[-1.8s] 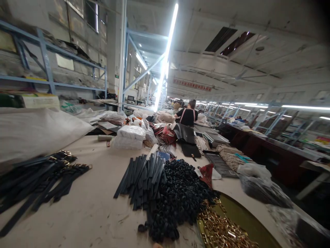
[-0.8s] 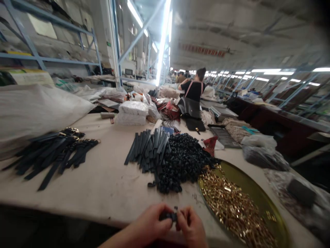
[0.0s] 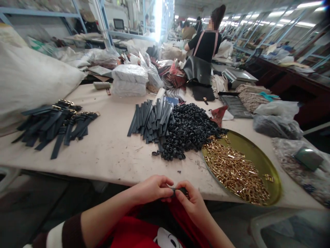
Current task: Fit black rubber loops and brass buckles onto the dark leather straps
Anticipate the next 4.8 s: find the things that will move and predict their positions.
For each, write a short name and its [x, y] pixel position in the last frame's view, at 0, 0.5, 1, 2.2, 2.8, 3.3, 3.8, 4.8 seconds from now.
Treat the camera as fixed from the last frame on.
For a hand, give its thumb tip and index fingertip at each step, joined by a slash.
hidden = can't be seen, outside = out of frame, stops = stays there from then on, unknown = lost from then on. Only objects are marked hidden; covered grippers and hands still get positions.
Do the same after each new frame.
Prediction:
dark leather strap with buckle: [174, 192] [175, 193] [175, 167] [172, 165] stops
dark leather strap: hidden hidden hidden [134, 163] [154, 191] [166, 172] [168, 175] [176, 177]
black rubber loop: hidden hidden hidden [187, 156] [179, 172] [181, 168] [178, 172] [181, 177]
left hand: [173, 196]/[178, 195] [173, 195]/[172, 206] [163, 129]/[161, 129] [150, 166]/[150, 163] [170, 179]/[174, 176] [172, 172]/[172, 180] [173, 175]/[175, 181] [179, 179]/[177, 188]
right hand: [178, 192]/[177, 193] [183, 194]/[177, 187] [190, 169]/[189, 167] [187, 158]/[187, 156] [181, 167]/[181, 173] [184, 169]/[182, 166] [180, 170]/[178, 166] [185, 176]/[182, 177]

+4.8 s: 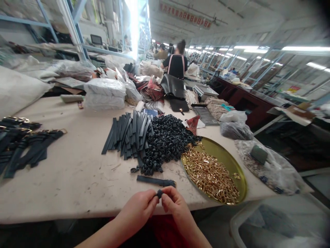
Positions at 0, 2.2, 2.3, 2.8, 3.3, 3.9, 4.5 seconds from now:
brass buckle: hidden [161, 193] [160, 192] [159, 195] [157, 198] [156, 200] [154, 196]
left hand: [157, 197]/[156, 209] [154, 194]/[155, 195] [156, 195]/[155, 198] [158, 201]/[158, 209] [158, 198]/[156, 204] [160, 204]/[155, 206] [157, 200]/[154, 208]
right hand: [163, 193]/[161, 195] [157, 197]/[156, 188] [161, 196]/[160, 190] [162, 195]/[160, 192] [161, 195]/[159, 197] [162, 197]/[162, 200] [157, 194]/[158, 196]

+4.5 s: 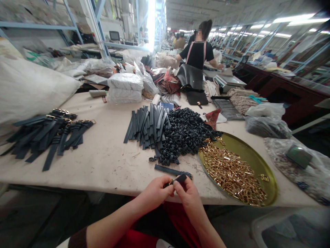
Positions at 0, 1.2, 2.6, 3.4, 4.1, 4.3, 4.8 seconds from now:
dark leather strap: [173, 183] [174, 180] [168, 168] [172, 174] [174, 179] [171, 183] [168, 186]
left hand: [175, 186]/[173, 193] [174, 184]/[176, 181] [171, 169]/[171, 174] [173, 179]/[173, 185] [170, 183]/[171, 176] [172, 184]/[169, 179] [173, 189]/[173, 186]
right hand: [176, 181]/[176, 183] [188, 164]/[180, 172] [176, 168]/[180, 170] [176, 176]/[176, 173] [185, 176]/[176, 179] [179, 182]/[175, 180] [178, 180]/[181, 185]

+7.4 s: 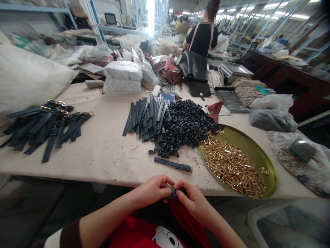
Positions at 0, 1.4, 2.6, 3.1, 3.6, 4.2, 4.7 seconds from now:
dark leather strap with buckle: [173, 165] [81, 137] hidden hidden hidden hidden hidden
dark leather strap: [172, 193] [84, 136] [74, 135] stops
dark leather strap: hidden hidden [123, 123] [170, 176] [172, 180] [153, 187] [159, 183]
black rubber loop: hidden hidden hidden hidden hidden [178, 154] [183, 162]
left hand: [171, 193]/[176, 189] [86, 136]/[87, 132] [128, 120]/[128, 124] [162, 183]/[162, 191] [158, 192]/[162, 193] [164, 175]/[168, 173] [169, 175]/[175, 174]
right hand: [178, 193]/[176, 194] [184, 168]/[184, 164] unknown

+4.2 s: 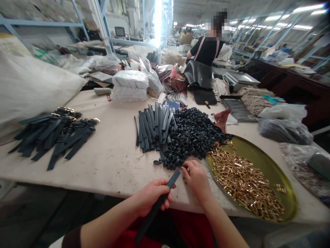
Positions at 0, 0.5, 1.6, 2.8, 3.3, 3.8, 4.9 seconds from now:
dark leather strap: [159, 204] [166, 200] [171, 188] [175, 197] [181, 195] [179, 196] [182, 198]
black rubber loop: [185, 167] [191, 176] [187, 185] [182, 198] stops
left hand: [171, 191]/[175, 188] [177, 192]/[183, 190] [176, 190]/[173, 198] [177, 197]/[172, 207] [182, 197]/[179, 206] [183, 199]/[179, 208] [181, 201]/[183, 181]
right hand: [183, 167]/[183, 167] [193, 173]/[192, 169] [190, 184]/[189, 184] [183, 200]/[184, 198] [188, 194]/[187, 193] [186, 197]/[184, 194] [185, 196]/[186, 195]

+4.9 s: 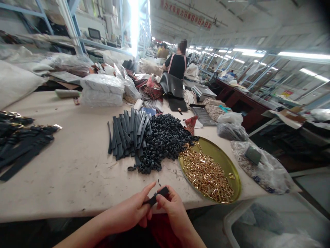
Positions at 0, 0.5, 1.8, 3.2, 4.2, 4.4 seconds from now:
dark leather strap: [154, 200] [154, 195] [153, 194] [148, 198] [150, 191] [153, 190]
brass buckle: hidden hidden [161, 186] [148, 195] hidden hidden
left hand: [152, 204]/[156, 183] [153, 203]/[160, 196] [155, 195]/[152, 205] [152, 200]/[148, 200] [150, 192]/[146, 201] [154, 191]/[151, 201]
right hand: [156, 197]/[157, 196] [191, 166]/[189, 161] [163, 187]/[166, 184] [156, 199]/[153, 203] [154, 188]/[159, 190] [156, 188]/[157, 187]

